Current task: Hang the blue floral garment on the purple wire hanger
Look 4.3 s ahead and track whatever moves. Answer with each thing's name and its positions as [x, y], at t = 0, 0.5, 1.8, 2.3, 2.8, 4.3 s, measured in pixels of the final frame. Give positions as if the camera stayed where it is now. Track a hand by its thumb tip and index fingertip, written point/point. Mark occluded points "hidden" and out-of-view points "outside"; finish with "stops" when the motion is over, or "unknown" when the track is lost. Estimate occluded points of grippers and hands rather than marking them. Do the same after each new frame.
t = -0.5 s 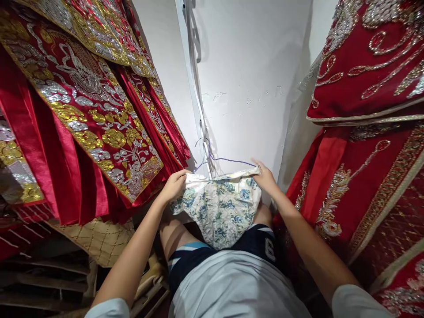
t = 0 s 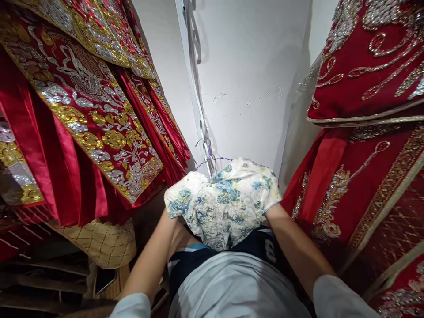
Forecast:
blue floral garment: [219, 206] [218, 203] hidden hidden [199, 205] [203, 201]

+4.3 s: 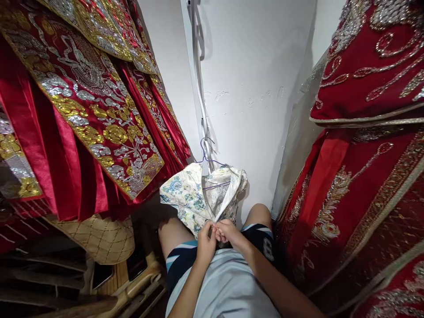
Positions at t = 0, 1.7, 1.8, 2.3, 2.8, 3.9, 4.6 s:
blue floral garment: [202, 199] [218, 201] [221, 203] [220, 225] [212, 221] [205, 213] [205, 212]

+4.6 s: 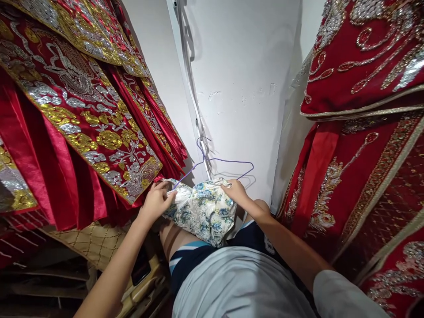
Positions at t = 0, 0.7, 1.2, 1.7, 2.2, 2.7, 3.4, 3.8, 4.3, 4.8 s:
blue floral garment: [205, 212] [216, 206] [219, 202] [215, 199] [175, 244] [208, 198] [210, 202] [209, 203] [206, 198] [211, 200]
purple wire hanger: [209, 170] [211, 168] [203, 163] [200, 159] [163, 193] [224, 166] [209, 174] stops
left hand: [177, 192]/[165, 204] [188, 176]/[187, 181] [184, 172]/[182, 179] [184, 170]/[183, 174] [178, 166]/[190, 182] [183, 178]/[198, 178] [205, 212]/[201, 208] [205, 213]/[202, 209] [218, 228]/[217, 223] [217, 222]/[215, 226]
right hand: [222, 186]/[226, 191] [240, 173]/[243, 161] unknown

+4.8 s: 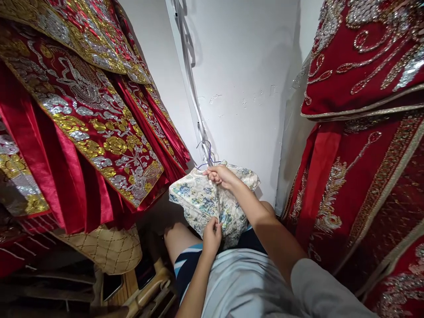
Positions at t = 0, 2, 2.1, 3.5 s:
blue floral garment: [213, 203] [231, 213] [231, 214] [217, 215]
purple wire hanger: [206, 164] [206, 164] [206, 164] [216, 172]
left hand: [221, 225]/[219, 230] [219, 196]/[221, 200] [218, 196]/[221, 198] [181, 194]/[183, 199]

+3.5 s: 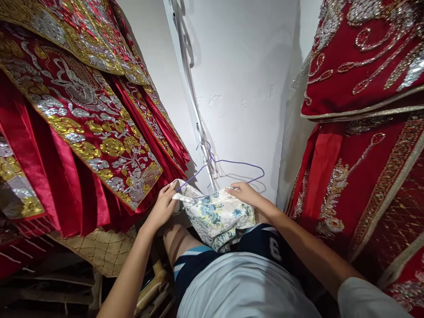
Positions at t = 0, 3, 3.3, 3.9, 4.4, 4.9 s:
blue floral garment: [216, 216] [206, 212] [206, 207] [209, 206] [209, 204] [209, 203]
purple wire hanger: [215, 173] [204, 178] [204, 180] [201, 177] stops
left hand: [180, 196]/[182, 201] [198, 223]/[200, 215] [203, 220]/[201, 213] [193, 226]/[183, 223] [220, 227]/[222, 229] [216, 207]/[215, 201]
right hand: [226, 191]/[233, 196] [219, 221]/[224, 225] [218, 221]/[221, 227] [224, 222]/[227, 228] [215, 203]/[215, 209] [211, 180]/[209, 184]

